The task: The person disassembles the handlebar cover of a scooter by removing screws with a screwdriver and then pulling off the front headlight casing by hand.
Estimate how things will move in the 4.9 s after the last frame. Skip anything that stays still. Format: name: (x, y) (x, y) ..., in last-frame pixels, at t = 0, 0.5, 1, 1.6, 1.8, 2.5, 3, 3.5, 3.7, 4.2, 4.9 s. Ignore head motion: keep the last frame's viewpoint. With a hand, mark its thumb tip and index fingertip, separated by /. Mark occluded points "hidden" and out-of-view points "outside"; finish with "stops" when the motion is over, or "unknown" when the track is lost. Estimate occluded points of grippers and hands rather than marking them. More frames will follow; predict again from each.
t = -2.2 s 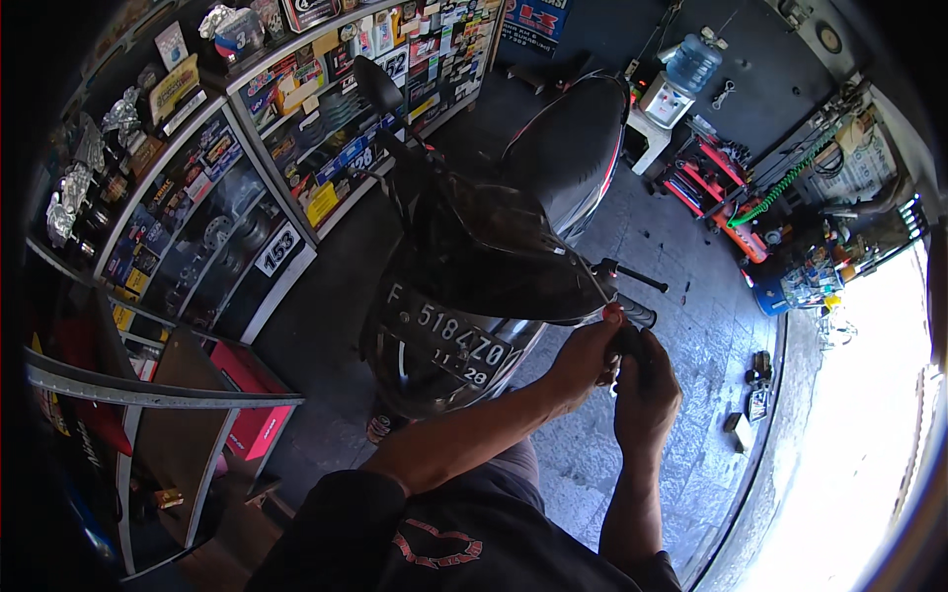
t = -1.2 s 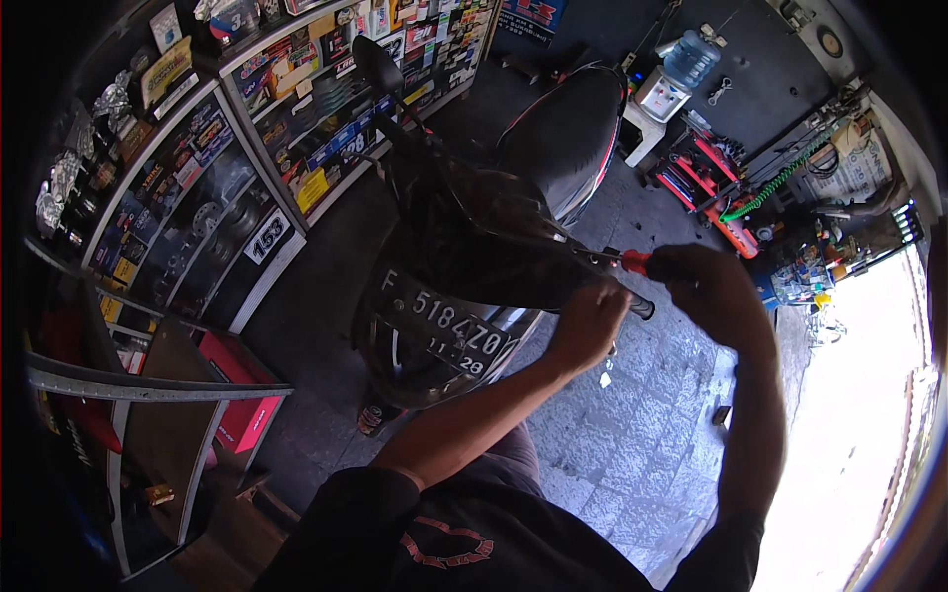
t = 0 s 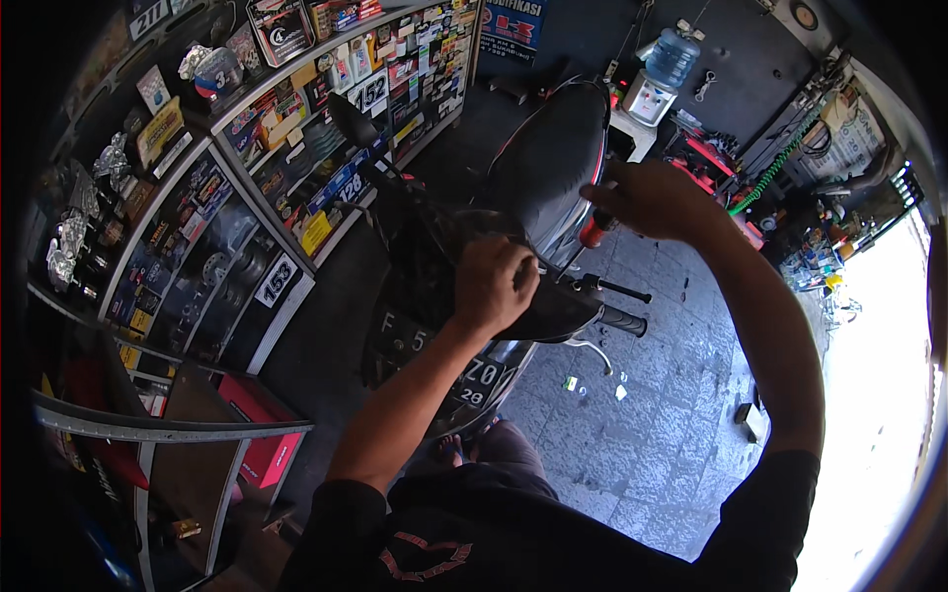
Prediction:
red and black screwdriver: (594, 232) (594, 230) (593, 231) (601, 227) (630, 162) (462, 167) (447, 164) (446, 162) (443, 161) (432, 154) (436, 151)
left hand: (536, 258)/(528, 255) (560, 283)/(547, 279) (555, 279)/(544, 276) (556, 282)/(545, 275) (560, 279)/(550, 269) (425, 224)/(416, 217) (439, 213)/(426, 204) (440, 211)/(427, 205) (440, 212)/(427, 205) (422, 220)/(416, 204) (427, 217)/(427, 199)
right hand: (598, 198)/(598, 174) (610, 201)/(603, 193) (611, 203)/(603, 183) (617, 205)/(613, 187) (648, 142)/(648, 127) (478, 152)/(492, 143) (463, 147)/(473, 138) (461, 144)/(471, 134) (458, 142)/(468, 132) (452, 91)/(461, 88) (452, 123)/(463, 113)

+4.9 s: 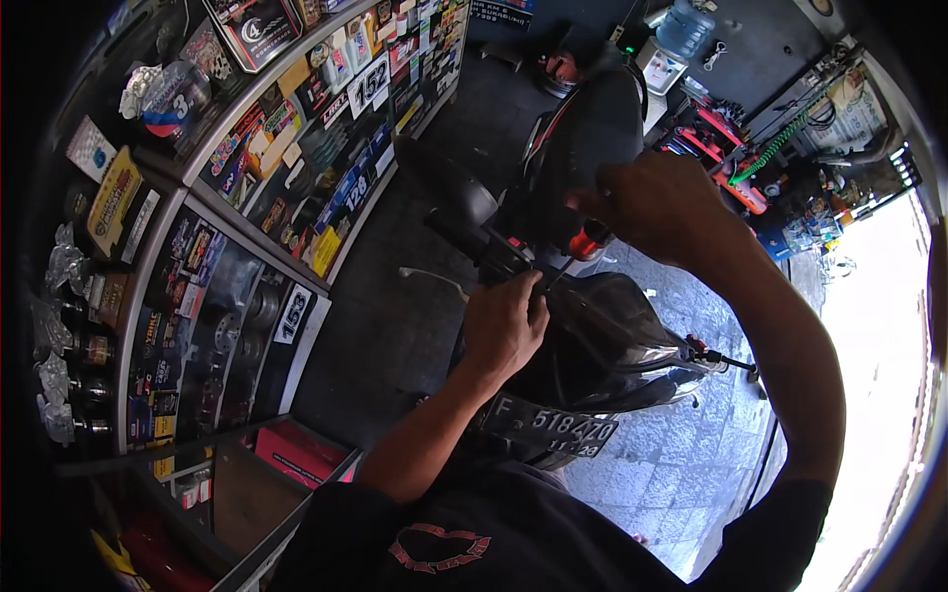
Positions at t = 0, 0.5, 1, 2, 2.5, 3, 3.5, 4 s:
red and black screwdriver: (587, 243) (581, 242) (574, 243) (586, 236) (681, 324) (675, 392) (657, 416) (553, 476)
left hand: (544, 295)/(539, 272) (543, 287)/(541, 273) (546, 284)/(539, 277) (549, 280)/(539, 272) (548, 268)/(528, 267) (555, 275)/(539, 273) (435, 267)/(456, 287) (418, 260)/(426, 272)
right hand: (613, 210)/(614, 186) (587, 207)/(593, 188) (577, 205)/(589, 190) (599, 219)/(594, 194) (717, 313)/(718, 280) (707, 391)/(714, 358) (696, 416)/(697, 398) (574, 493)/(572, 479)

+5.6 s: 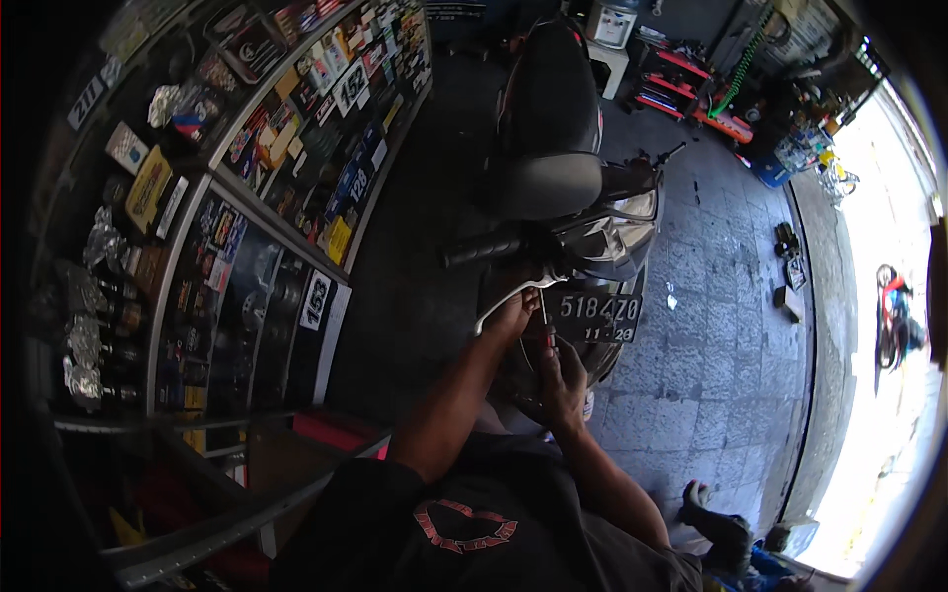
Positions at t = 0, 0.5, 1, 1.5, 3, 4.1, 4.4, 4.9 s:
red and black screwdriver: (550, 340) (499, 327) (495, 315) (500, 315) (510, 324) (524, 328) (525, 331) (545, 333)
right hand: (552, 344)/(549, 333) (493, 345)/(504, 328) (486, 330)/(504, 317) (521, 343)/(512, 312) (511, 351)/(508, 339) (512, 350)/(538, 349) (533, 354)/(533, 346) (543, 357)/(566, 349)

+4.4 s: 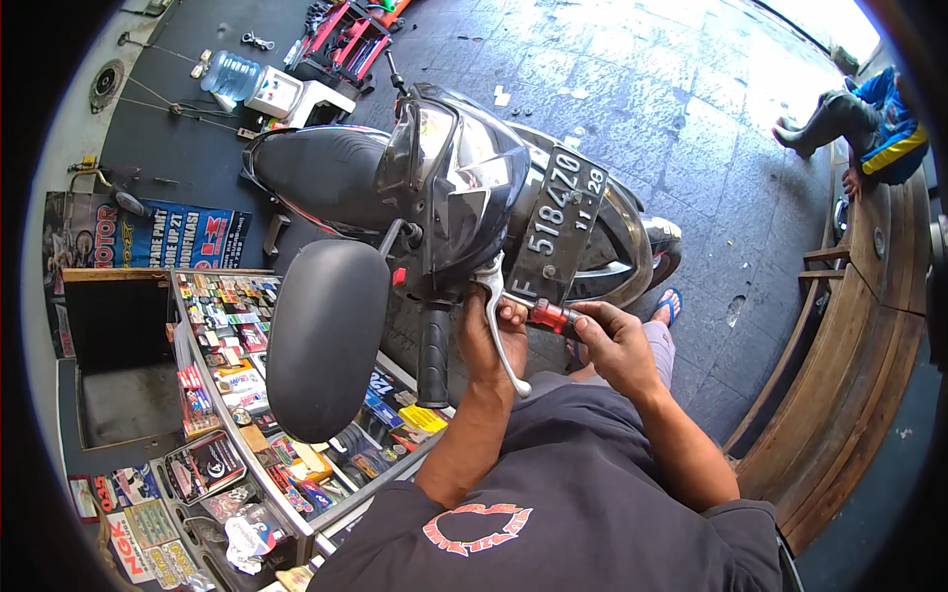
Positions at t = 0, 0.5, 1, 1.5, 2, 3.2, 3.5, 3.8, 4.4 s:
red and black screwdriver: (550, 315) (557, 299) (569, 281) (640, 259) (649, 254) (533, 312) (509, 307) (495, 297) (490, 291)
left hand: (476, 280)/(494, 289) (474, 284)/(481, 293) (480, 281)/(485, 293) (477, 285)/(486, 292) (479, 286)/(484, 288) (494, 254)/(515, 262) (483, 237)/(510, 248) (489, 228)/(508, 237) (493, 225)/(508, 229)
right hand: (578, 316)/(571, 308) (584, 311)/(584, 280) (603, 286)/(593, 252) (666, 264)/(657, 238) (673, 254)/(666, 236) (544, 338)/(539, 343) (511, 317)/(513, 319) (501, 303)/(501, 312) (495, 288)/(488, 297)

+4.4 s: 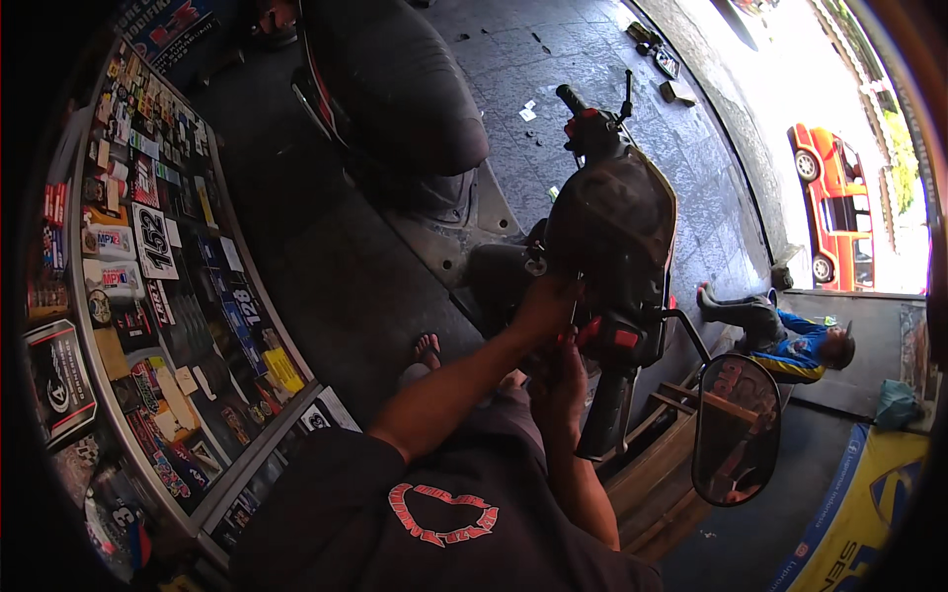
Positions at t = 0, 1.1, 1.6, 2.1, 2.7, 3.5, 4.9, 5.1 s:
left hand: (579, 280)/(577, 286) (574, 271)/(574, 280) (571, 267)/(575, 266) (566, 267)/(560, 271) (555, 260)/(549, 259) (551, 279)/(556, 265) (564, 259)/(564, 262) (542, 260)/(553, 270)
right hand: (573, 342)/(557, 343) (578, 356)/(559, 353) (557, 351)/(553, 341) (547, 345)/(543, 337) (540, 340)/(536, 321) (563, 335)/(546, 328) (540, 337)/(540, 326) (538, 357)/(545, 346)

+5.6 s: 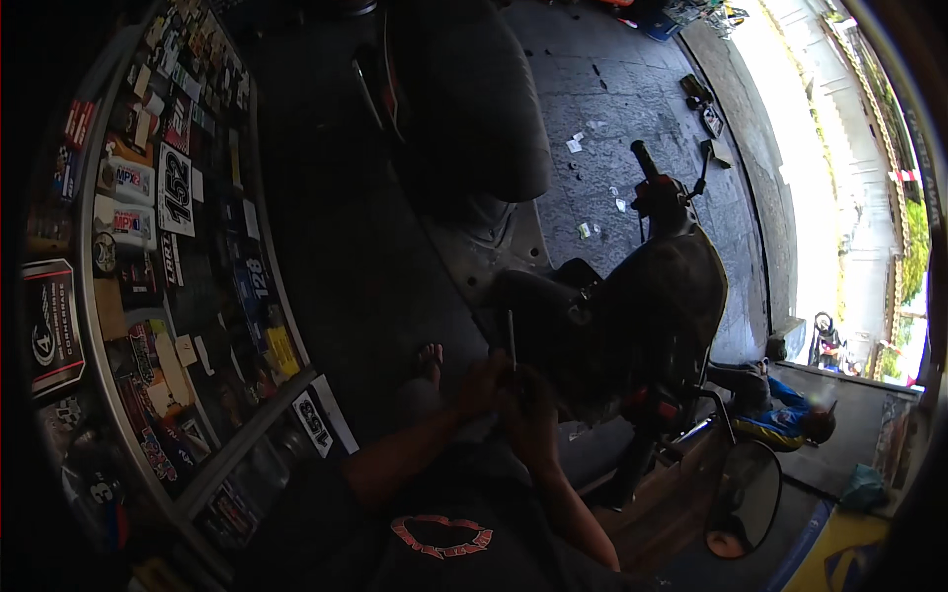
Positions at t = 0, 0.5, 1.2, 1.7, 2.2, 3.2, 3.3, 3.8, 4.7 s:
red and black screwdriver: (512, 370) (481, 388) (453, 402) (470, 262) hidden hidden hidden hidden hidden
black scooter handlebar with headlight casing: (664, 303) (664, 303) (664, 303) (664, 303) (669, 305) (650, 293) (652, 292) (645, 286) (636, 286)
left hand: (510, 358)/(511, 360) (475, 274)/(483, 284) (450, 370)/(460, 365) (463, 257)/(460, 261) (417, 349)/(410, 348) (560, 392)/(558, 392) (561, 391)/(559, 392) (574, 313)/(574, 316) (553, 307)/(556, 311)
right hand: (513, 391)/(523, 368) (519, 480)/(528, 468) (464, 429)/(482, 407) (544, 502)/(547, 497) (664, 465)/(634, 463) (611, 457)/(595, 454) (613, 458)/(597, 454) (631, 457)/(615, 445) (671, 443)/(662, 436)

